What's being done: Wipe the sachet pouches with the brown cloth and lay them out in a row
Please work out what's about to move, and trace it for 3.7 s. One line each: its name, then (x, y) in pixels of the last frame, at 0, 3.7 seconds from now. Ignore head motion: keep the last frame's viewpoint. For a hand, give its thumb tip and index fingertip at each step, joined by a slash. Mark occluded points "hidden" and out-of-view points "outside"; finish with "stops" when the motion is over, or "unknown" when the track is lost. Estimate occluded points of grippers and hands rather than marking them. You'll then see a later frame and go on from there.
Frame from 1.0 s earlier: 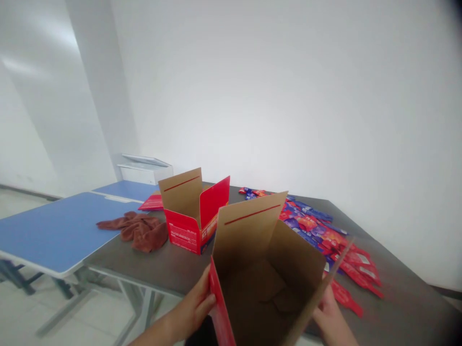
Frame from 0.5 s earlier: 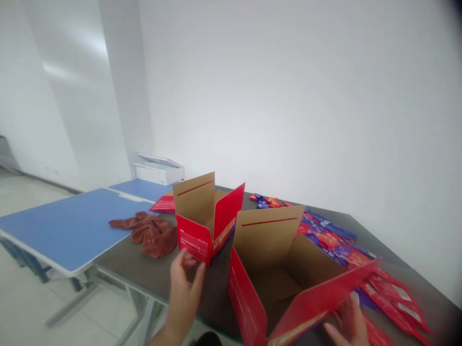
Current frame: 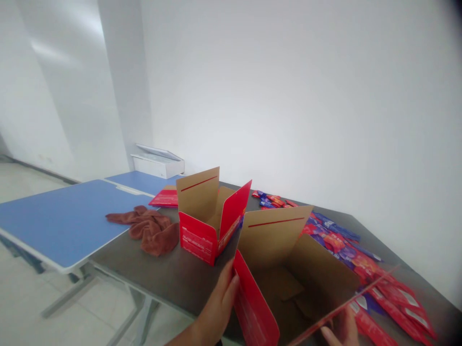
red cardboard box: (296, 288) (209, 161)
red cardboard box: (165, 198) (336, 336)
left hand: (235, 280)/(231, 260) (242, 321)/(252, 286)

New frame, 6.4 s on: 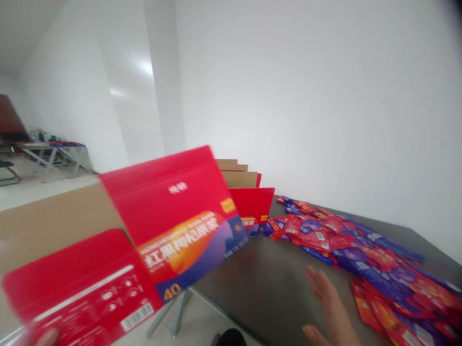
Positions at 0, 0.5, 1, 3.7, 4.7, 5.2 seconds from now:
red cardboard box: hidden (313, 309) (264, 264) (223, 196) stops
brown cloth: (188, 230) (188, 230) (188, 230) (217, 249) (230, 251) (225, 250)
red sachet pouch: hidden hidden hidden (377, 315) (324, 330) (330, 325)

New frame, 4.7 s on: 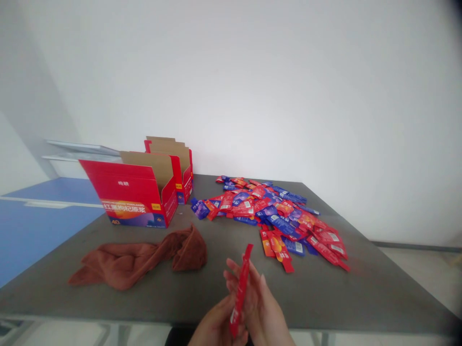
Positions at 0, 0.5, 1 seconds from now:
brown cloth: (141, 259) (135, 261) (206, 284)
left hand: (240, 299)/(244, 303) (186, 252)/(185, 242) (239, 291)/(248, 281)
right hand: (260, 279)/(242, 263) (252, 268)/(245, 262) unknown

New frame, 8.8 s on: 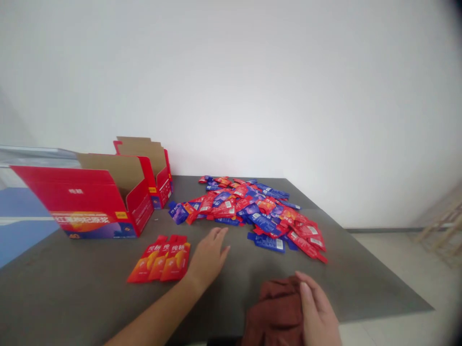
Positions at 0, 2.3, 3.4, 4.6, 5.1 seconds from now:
brown cloth: (274, 313) (249, 333) outside outside outside
blue sachet pouch: hidden (202, 269) (194, 262) stops
blue sachet pouch: (268, 242) (268, 242) (236, 296) outside outside
left hand: (226, 245)/(226, 230) (215, 243)/(214, 233) (220, 274)/(239, 288) (228, 333)/(240, 324) unknown
right hand: (299, 284)/(294, 277) (281, 299)/(284, 298) (254, 316)/(253, 330) (251, 307)/(246, 307) (279, 296)/(262, 300)

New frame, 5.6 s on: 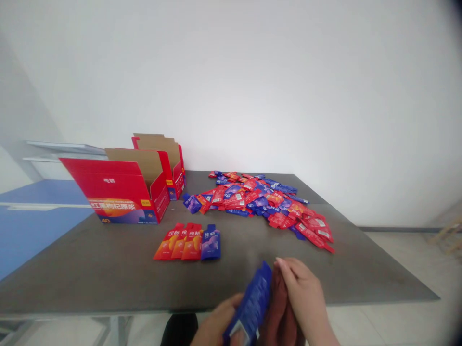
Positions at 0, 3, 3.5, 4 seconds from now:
brown cloth: (280, 315) (263, 331) (283, 323) (297, 316)
blue sachet pouch: (251, 308) (226, 251) stops
red sachet pouch: hidden (249, 312) (254, 275) (241, 247)
left hand: (246, 321)/(253, 304) (245, 274)/(255, 277) (246, 249)/(252, 254) (252, 243)/(252, 228)
right hand: (274, 263)/(270, 272) (266, 321)/(270, 306) unknown

